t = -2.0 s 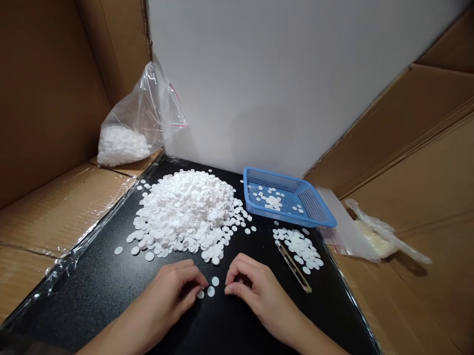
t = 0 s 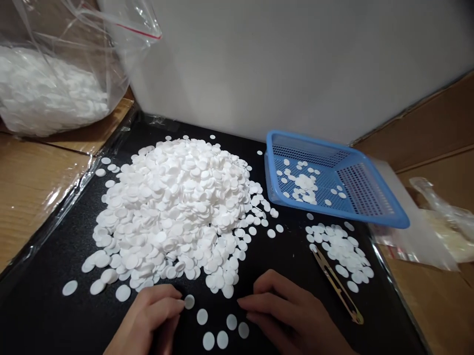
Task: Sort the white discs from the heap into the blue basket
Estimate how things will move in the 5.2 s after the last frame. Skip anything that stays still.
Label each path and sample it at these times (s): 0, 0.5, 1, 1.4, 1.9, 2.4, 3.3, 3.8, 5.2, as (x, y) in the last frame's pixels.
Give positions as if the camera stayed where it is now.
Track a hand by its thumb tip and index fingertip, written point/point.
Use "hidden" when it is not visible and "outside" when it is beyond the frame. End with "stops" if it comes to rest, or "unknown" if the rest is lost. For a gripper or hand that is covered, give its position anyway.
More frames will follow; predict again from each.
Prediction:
right hand: (249, 308)/(236, 309) (242, 323)/(229, 330) (224, 303)/(227, 315) (236, 312)/(237, 309) (240, 294)/(241, 309) (243, 296)/(247, 321) (225, 309)/(218, 315) (232, 315)/(228, 331) (230, 311)/(231, 328)

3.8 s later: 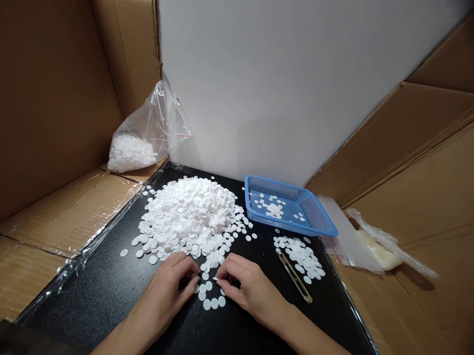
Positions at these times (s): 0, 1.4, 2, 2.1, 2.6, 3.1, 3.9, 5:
left hand: (195, 276)/(199, 282) (202, 276)/(208, 277) (206, 275)/(208, 278) (206, 277)/(208, 285) (197, 270)/(200, 281) (205, 277)/(210, 277) (198, 272)/(208, 276) (205, 275)/(207, 287)
right hand: (221, 279)/(218, 286) (220, 280)/(220, 283) (222, 264)/(221, 269) (225, 262)/(224, 268) (234, 259)/(234, 266) (234, 275)/(236, 281) (227, 273)/(224, 276) (233, 270)/(227, 274)

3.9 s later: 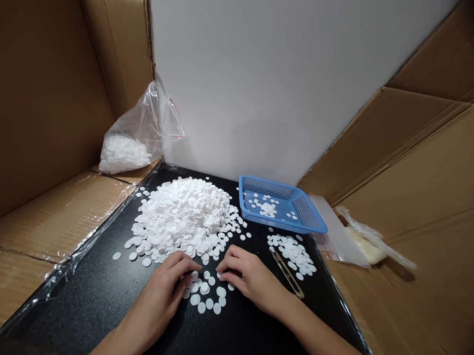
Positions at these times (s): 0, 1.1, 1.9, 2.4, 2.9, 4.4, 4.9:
handful of white discs: (207, 294) (207, 294) (207, 294) (207, 294) (199, 297) (199, 303) hidden
left hand: (193, 273)/(203, 278) (200, 277)/(202, 289) (194, 272)/(194, 284) (196, 281)/(204, 280) (185, 266)/(196, 267) (193, 293)/(200, 285) (180, 288)/(184, 285)
right hand: (222, 273)/(219, 277) (228, 271)/(222, 275) (213, 291)/(209, 291) (220, 281)/(212, 289) (194, 326)/(191, 279) (188, 306)/(195, 282) (198, 288)/(198, 291)

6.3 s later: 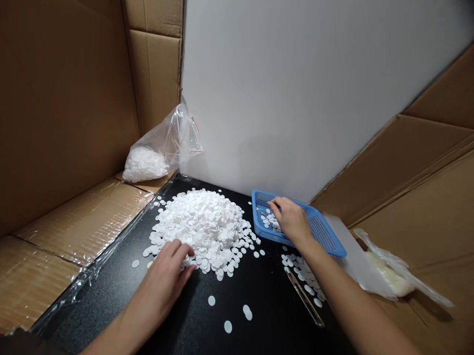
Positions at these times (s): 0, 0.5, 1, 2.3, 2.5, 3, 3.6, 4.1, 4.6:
handful of white discs: (271, 220) (283, 224) stops
white disc: hidden (221, 275) (216, 284) (237, 293) (237, 293) hidden hidden hidden hidden
left hand: (194, 265)/(196, 266) (198, 254)/(198, 261) (218, 279)/(216, 288) unknown
right hand: (266, 202)/(268, 212) (223, 272)/(221, 275) (215, 277)/(220, 288) (252, 291)/(242, 289) (253, 313)/(239, 287) (227, 298)/(226, 303) (232, 290)/(232, 296) (230, 283)/(228, 281) (231, 294)/(235, 299)

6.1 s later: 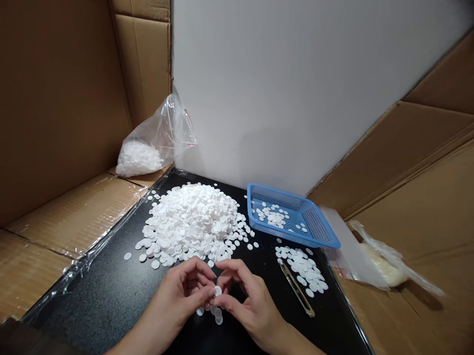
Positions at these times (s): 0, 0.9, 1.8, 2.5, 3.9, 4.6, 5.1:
left hand: (224, 283)/(216, 283) (183, 343)/(192, 341) (193, 291)/(194, 301) (193, 294)/(198, 305) (186, 276)/(192, 280) (190, 296)/(194, 289) (198, 280)/(206, 277)
right hand: (214, 296)/(215, 274) (310, 258)/(313, 264) (218, 288)/(215, 293) (211, 285)/(204, 289) (211, 276)/(203, 277) (219, 266)/(213, 264) (220, 277)/(215, 279)

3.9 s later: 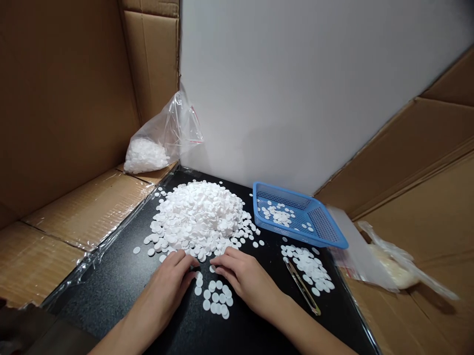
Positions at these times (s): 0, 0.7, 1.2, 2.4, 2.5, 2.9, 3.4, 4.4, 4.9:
left hand: (192, 270)/(198, 274) (197, 289)/(201, 283) (205, 274)/(213, 272) (203, 272)/(204, 280) (201, 274)/(202, 282) (197, 285)/(199, 292) (199, 280)/(202, 283) (201, 278)/(204, 288) (197, 275)/(198, 280)
right hand: (218, 271)/(209, 272) (225, 262)/(219, 259) (226, 272)/(222, 274) (232, 280)/(234, 285) (231, 280)/(230, 282) (230, 282)/(231, 286) (243, 277)/(238, 280) (211, 282)/(206, 282) (212, 285)/(204, 285)

